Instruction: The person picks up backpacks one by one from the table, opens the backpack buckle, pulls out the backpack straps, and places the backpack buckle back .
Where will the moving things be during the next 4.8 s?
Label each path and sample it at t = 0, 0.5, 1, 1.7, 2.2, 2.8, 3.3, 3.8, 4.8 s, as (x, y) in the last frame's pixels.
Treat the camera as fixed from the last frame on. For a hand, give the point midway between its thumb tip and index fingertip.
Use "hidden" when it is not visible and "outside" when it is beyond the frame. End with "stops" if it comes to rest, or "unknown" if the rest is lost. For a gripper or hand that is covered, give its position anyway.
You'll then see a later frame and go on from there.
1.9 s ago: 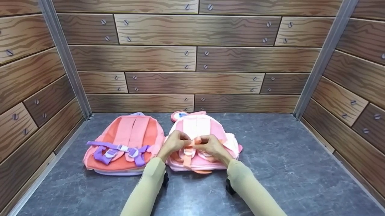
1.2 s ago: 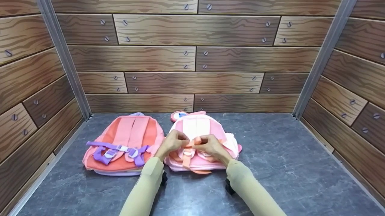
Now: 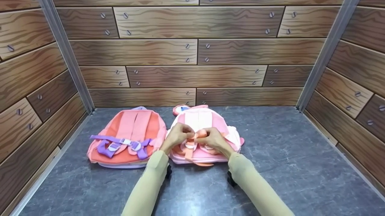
right hand: (201, 141) (202, 141) (201, 139) (203, 135) (207, 131) (216, 124) (217, 125) (204, 136) (205, 132)

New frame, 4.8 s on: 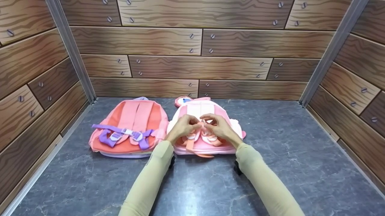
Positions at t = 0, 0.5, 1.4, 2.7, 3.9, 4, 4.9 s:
left hand: (207, 128) (207, 128) (206, 127) (206, 129) (205, 124) (204, 123) (192, 129)
right hand: (207, 125) (208, 125) (215, 123) (224, 122) (228, 122) (230, 122) (237, 131)

